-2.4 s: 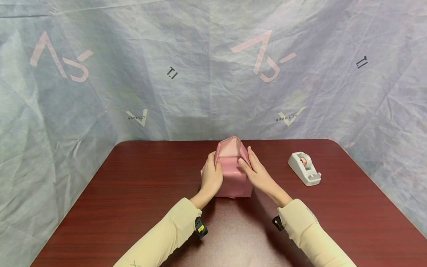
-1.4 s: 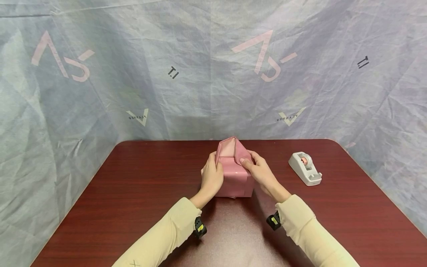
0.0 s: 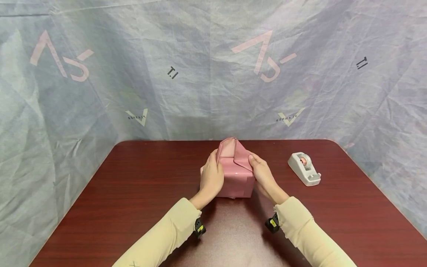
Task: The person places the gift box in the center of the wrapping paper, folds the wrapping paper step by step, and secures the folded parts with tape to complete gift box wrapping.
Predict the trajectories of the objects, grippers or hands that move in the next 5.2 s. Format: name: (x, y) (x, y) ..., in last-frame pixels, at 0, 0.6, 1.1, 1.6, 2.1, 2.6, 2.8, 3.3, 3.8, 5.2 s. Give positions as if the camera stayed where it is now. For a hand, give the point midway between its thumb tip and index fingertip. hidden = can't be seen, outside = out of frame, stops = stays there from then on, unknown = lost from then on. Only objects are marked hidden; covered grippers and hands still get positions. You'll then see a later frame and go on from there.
left hand: (219, 155) (225, 151) (217, 148) (226, 155) (229, 157) (231, 158) (231, 159) (232, 157) (232, 156) (233, 148)

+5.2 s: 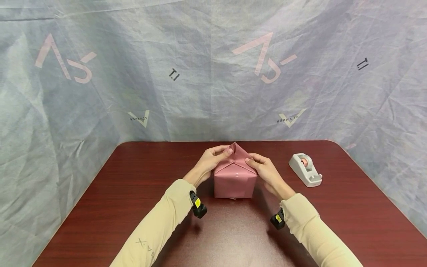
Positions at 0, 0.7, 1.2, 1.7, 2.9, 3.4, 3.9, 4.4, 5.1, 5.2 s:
left hand: (234, 149) (234, 149) (227, 156) (226, 158) (230, 162) (233, 168) (234, 169) (234, 169) (235, 174) (236, 173)

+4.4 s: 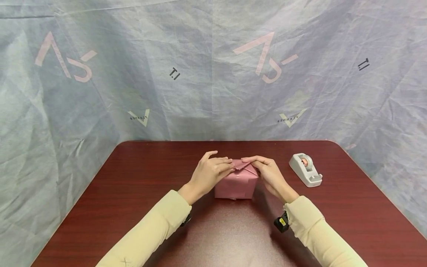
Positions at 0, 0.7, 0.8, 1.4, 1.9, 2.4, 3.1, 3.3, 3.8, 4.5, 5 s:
left hand: (234, 169) (235, 173) (236, 173) (237, 176) (237, 180) (235, 171) (237, 171) (238, 173) (238, 175) (236, 180) (237, 173)

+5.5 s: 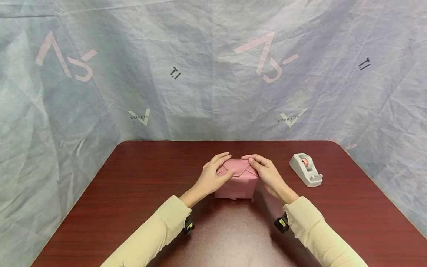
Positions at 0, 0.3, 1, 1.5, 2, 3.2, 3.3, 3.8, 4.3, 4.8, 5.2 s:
right hand: (246, 160) (245, 160) (262, 157) (302, 164) (318, 174) (318, 176) (317, 176) (321, 172) (319, 174) stops

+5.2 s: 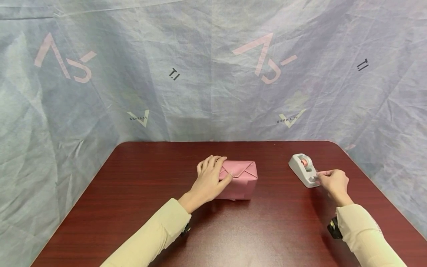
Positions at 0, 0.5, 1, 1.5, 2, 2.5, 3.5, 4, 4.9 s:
piece of clear tape: (317, 173) (317, 175) (318, 176) (319, 177) (318, 178) (318, 179) (318, 175) (286, 166) (246, 170)
right hand: (320, 177) (321, 179) (321, 180) (320, 180) (322, 183) (321, 184) (318, 174) (287, 167) (248, 169)

